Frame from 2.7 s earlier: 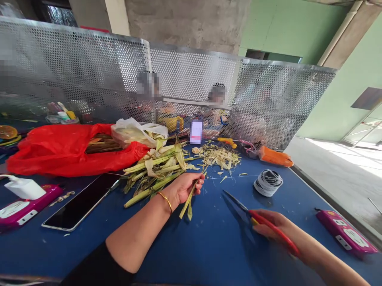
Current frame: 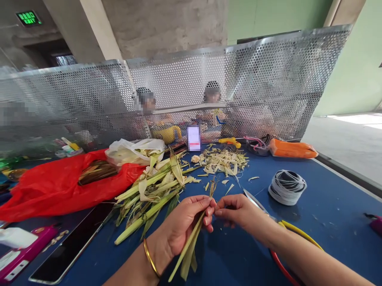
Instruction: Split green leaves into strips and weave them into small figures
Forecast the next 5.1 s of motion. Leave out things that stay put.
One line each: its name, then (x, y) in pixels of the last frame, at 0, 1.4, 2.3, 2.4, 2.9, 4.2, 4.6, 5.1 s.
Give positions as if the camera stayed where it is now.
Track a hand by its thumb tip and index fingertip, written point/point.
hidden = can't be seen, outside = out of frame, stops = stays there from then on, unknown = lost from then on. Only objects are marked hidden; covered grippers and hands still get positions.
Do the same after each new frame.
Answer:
bundle of green leaf strips: (196, 230) (222, 204) (210, 192) (211, 192) (222, 197) (200, 217) (215, 227) (197, 231)
thin white thread: (216, 208) (229, 209) (207, 207) (209, 206) (226, 212) (218, 205) (216, 204) (214, 204)
left hand: (216, 201)/(216, 206) (217, 209)/(219, 217) (206, 198)/(209, 208) (206, 198)/(209, 207) (217, 206)/(219, 214) (215, 203)/(219, 211) (218, 231)/(220, 240) (213, 202)/(216, 211)
right hand: (213, 212)/(214, 216) (220, 198)/(228, 208) (217, 223)/(215, 236) (215, 224)/(217, 238) (227, 188)/(230, 201) (222, 195)/(225, 202) (215, 215)/(224, 226) (217, 201)/(218, 213)

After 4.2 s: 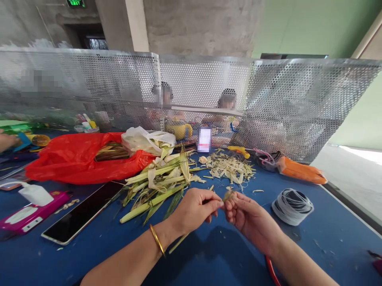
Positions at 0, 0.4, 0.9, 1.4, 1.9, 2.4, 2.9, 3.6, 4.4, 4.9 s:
bundle of green leaf strips: (206, 214) (219, 227) (201, 227) (204, 227) (204, 229) (204, 231) (205, 231) (205, 233) (207, 229) (206, 230)
thin white thread: (224, 207) (222, 206) (220, 205) (228, 210) (219, 204) (220, 205) (222, 204) (221, 205) (224, 199) (229, 212)
left hand: (222, 204)/(224, 213) (220, 232)/(220, 241) (220, 203)/(220, 212) (221, 202)/(223, 205) (217, 201)/(220, 199) (216, 200)/(219, 199) (218, 202)/(221, 201) (216, 200)/(221, 201) (217, 199)/(221, 198) (221, 201)/(223, 205)
right hand: (231, 198)/(232, 205) (222, 215)/(229, 228) (226, 203)/(224, 214) (233, 197)/(230, 208) (223, 208)/(219, 209) (219, 214)/(213, 209) (219, 212)/(213, 209) (219, 213)/(213, 210) (225, 204)/(224, 204) (231, 200)/(230, 212)

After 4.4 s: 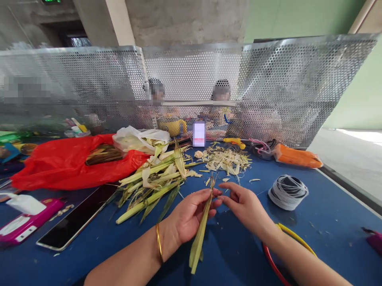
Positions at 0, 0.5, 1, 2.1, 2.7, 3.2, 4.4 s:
bundle of green leaf strips: (203, 222) (201, 223) (209, 226) (209, 234) (211, 241) (211, 249) (208, 248)
thin white thread: (219, 191) (223, 204) (221, 196) (219, 195) (218, 195) (218, 209) (219, 208)
left hand: (212, 192)/(216, 190) (216, 194)/(218, 197) (222, 198)/(222, 204) (217, 192)/(216, 204) (221, 195)/(217, 207) (224, 216)/(223, 215) (223, 206)/(218, 204)
right hand: (220, 196)/(220, 196) (224, 192)/(224, 204) (220, 190)/(225, 201) (218, 193)/(225, 204) (217, 194)/(220, 200) (216, 198)/(215, 198) (222, 210)/(224, 214)

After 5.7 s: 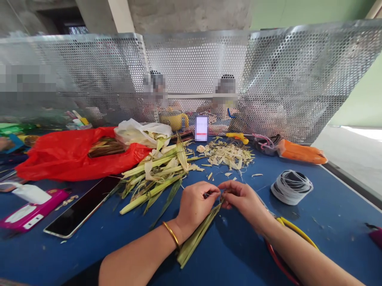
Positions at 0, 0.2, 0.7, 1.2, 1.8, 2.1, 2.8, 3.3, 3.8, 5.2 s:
bundle of green leaf strips: (205, 226) (201, 229) (204, 223) (211, 216) (205, 227) (202, 227) (207, 224) (207, 227) (207, 230) (201, 225)
left hand: (217, 192)/(222, 195) (218, 193)/(221, 195) (218, 192)/(217, 196) (219, 199)/(219, 205) (224, 195)/(221, 202) (223, 194)/(219, 200) (220, 188)/(215, 195) (219, 188)/(216, 195) (226, 200)/(223, 201) (221, 192)/(217, 192)
right hand: (219, 195)/(219, 193) (218, 198)/(216, 201) (220, 192)/(220, 197) (231, 183)/(231, 186) (226, 188)/(227, 193) (227, 189)/(228, 194) (226, 183)/(229, 190) (223, 186)/(225, 193) (220, 191)/(219, 197) (223, 192)/(221, 196)

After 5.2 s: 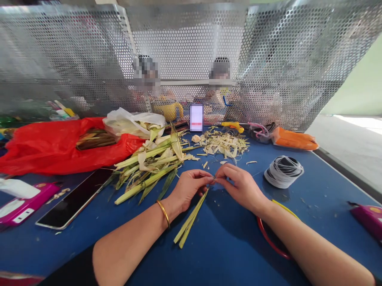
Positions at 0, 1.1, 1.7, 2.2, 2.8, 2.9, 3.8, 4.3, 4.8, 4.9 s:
bundle of green leaf strips: (196, 211) (198, 213) (199, 214) (195, 214) (196, 214) (196, 215) (202, 217) (195, 215) stops
right hand: (217, 179)/(216, 183) (218, 184)/(211, 174) (218, 186)/(210, 174) (215, 188)/(211, 177) (216, 187)/(211, 178) (216, 186)/(211, 178) (215, 180)/(215, 186) (213, 182)/(210, 184) (216, 179)/(214, 186) (216, 178)/(216, 185)

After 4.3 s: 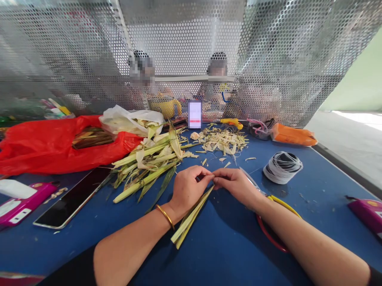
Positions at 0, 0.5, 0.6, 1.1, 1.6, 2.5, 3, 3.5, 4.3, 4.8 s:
bundle of green leaf strips: (195, 212) (197, 212) (197, 212) (197, 198) (192, 201) (200, 204) (207, 214) (207, 214) (200, 196) (195, 191)
left hand: (211, 176)/(212, 177) (211, 176)/(211, 178) (211, 176)/(212, 178) (205, 180)/(205, 184) (210, 169)/(203, 173) (214, 170)/(207, 176) (215, 172)/(208, 176) (212, 171)/(209, 174) (221, 176)/(215, 183) (214, 171)/(206, 175)
right hand: (212, 178)/(210, 181) (215, 176)/(214, 183) (216, 175)/(215, 181) (224, 168)/(223, 172) (222, 171)/(222, 175) (220, 169)/(222, 176) (219, 168)/(220, 175) (212, 173)/(214, 179) (219, 165)/(220, 172) (212, 185)/(209, 190)

